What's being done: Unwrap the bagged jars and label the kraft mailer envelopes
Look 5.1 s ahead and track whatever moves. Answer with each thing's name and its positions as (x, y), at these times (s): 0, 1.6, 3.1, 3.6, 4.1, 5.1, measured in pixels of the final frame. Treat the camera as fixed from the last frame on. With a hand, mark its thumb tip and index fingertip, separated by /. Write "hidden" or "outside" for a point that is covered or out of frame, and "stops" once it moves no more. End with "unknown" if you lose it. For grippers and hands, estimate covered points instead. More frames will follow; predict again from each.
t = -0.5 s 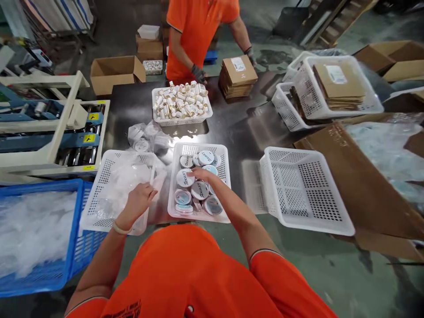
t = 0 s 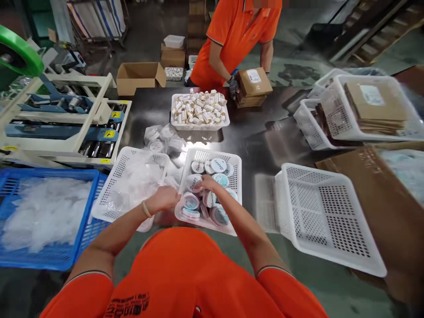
clear plastic bag: (174, 187) (184, 170) hidden hidden hidden hidden
stack of round flat jars: (194, 183) (187, 170) hidden hidden hidden hidden
left hand: (177, 194)/(172, 199) (176, 178)/(180, 171) unknown
right hand: (194, 187)/(197, 182) (184, 176)/(190, 166) (197, 183)/(200, 176) (189, 190)/(188, 186) (182, 188)/(184, 178) (173, 190)/(177, 194)

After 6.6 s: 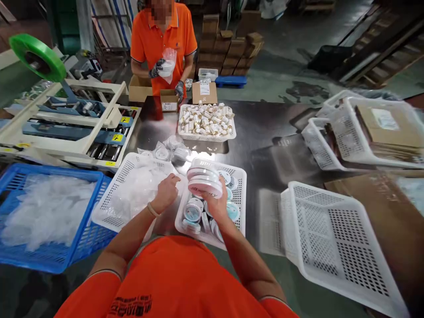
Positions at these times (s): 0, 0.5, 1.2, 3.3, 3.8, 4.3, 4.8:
clear plastic bag: (182, 188) (186, 172) (160, 143) hidden hidden hidden hidden
stack of round flat jars: (204, 180) (187, 176) (162, 149) hidden hidden hidden hidden
clear plastic bag: hidden hidden hidden (175, 190) (181, 193) (193, 185) (192, 185)
stack of round flat jars: hidden hidden hidden (198, 189) (212, 180) (197, 186) (194, 187)
right hand: (198, 188)/(205, 176) (186, 182)/(185, 176) (205, 196)/(208, 189) (195, 191)/(201, 187) (209, 181)/(219, 172) (197, 191)/(202, 180) (194, 190)/(192, 181)

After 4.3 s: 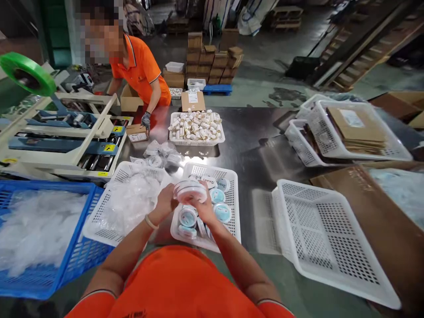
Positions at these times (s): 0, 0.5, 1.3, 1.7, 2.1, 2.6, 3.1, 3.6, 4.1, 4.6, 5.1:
clear plastic bag: (185, 190) (185, 190) (153, 138) (139, 152) hidden hidden hidden hidden hidden hidden hidden
stack of round flat jars: (190, 191) (187, 191) (153, 143) hidden hidden hidden hidden hidden hidden hidden hidden
clear plastic bag: hidden hidden hidden hidden hidden (164, 203) (181, 198) (171, 190) (166, 194) (168, 192) (179, 192)
stack of round flat jars: hidden hidden hidden hidden hidden hidden hidden (218, 211) (203, 184) (198, 184) (190, 201)
left hand: (180, 198)/(181, 194) (178, 198)/(185, 179) (154, 145)/(157, 137) (145, 156)/(146, 150) (114, 181)/(106, 180) (165, 201)/(167, 185) (178, 197)/(174, 193) (162, 198)/(171, 198) (158, 203)/(163, 204) (162, 196)/(163, 198) (170, 196)/(181, 191)
right hand: (189, 195)/(194, 185) (187, 195)/(185, 186) (199, 181)/(201, 172) (205, 199)/(208, 193) (190, 197)/(193, 190) (170, 203)/(175, 174) (181, 205)/(185, 205) (214, 212)/(216, 198) (201, 178)/(203, 180) (198, 186)/(205, 176) (195, 208)/(186, 205)

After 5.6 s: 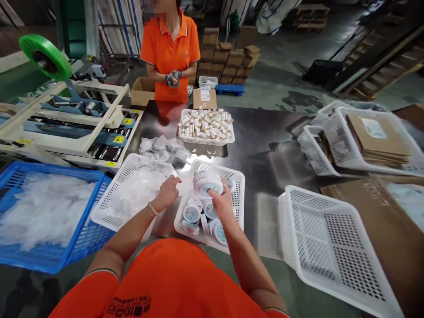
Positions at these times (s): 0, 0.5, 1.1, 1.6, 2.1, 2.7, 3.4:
clear plastic bag: (184, 185) (187, 183) (188, 172) (162, 147) hidden hidden hidden
stack of round flat jars: (208, 184) (189, 184) (187, 175) (163, 151) hidden hidden hidden
clear plastic bag: hidden hidden hidden hidden (158, 177) (163, 191) (181, 198)
left hand: (173, 190)/(181, 184) (184, 188)/(187, 174) (184, 182)/(192, 166) (163, 154)/(171, 151) (159, 174)/(159, 174) (170, 171)/(167, 176) (181, 184)/(178, 179)
right hand: (205, 187)/(209, 177) (190, 190)/(190, 181) (198, 183)/(200, 171) (216, 199)/(219, 194) (197, 194)/(198, 189) (176, 189)/(185, 169) (204, 194)/(207, 186)

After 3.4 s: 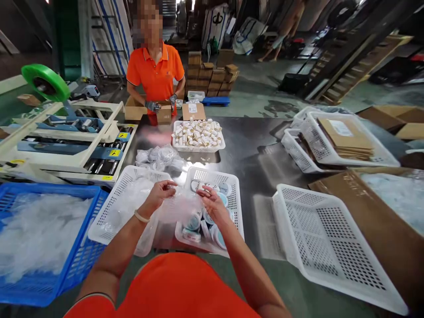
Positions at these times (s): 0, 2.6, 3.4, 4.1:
clear plastic bag: (180, 205) (178, 201) (184, 196) (148, 162)
stack of round flat jars: hidden (180, 201) (183, 199) (150, 164)
left hand: (179, 191)/(176, 186) (172, 209)/(173, 203) (174, 203)/(182, 189) (156, 162)/(154, 158)
right hand: (201, 199)/(204, 191) (175, 209)/(179, 198) (183, 203)/(186, 188) (205, 206)/(206, 204)

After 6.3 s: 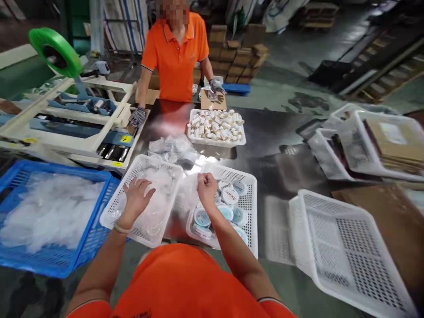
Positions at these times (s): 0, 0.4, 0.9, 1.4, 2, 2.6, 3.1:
clear plastic bag: (187, 192) (193, 196) (190, 193) (199, 191) (204, 186) (181, 142) (165, 141)
stack of round flat jars: hidden hidden (223, 213) (228, 192) (208, 188) (176, 143) (165, 141)
left hand: (152, 189)/(153, 185) (183, 196)/(189, 188) (181, 195)/(190, 188) (185, 189)/(194, 188) (193, 190)/(201, 178) (171, 144)/(178, 131) (161, 167)/(159, 169)
right hand: (199, 172)/(200, 179) (204, 197)/(207, 198) (222, 218)/(223, 211) (223, 191)/(230, 190) (203, 194)/(210, 184) (222, 190)/(225, 184) (212, 196)/(213, 191)

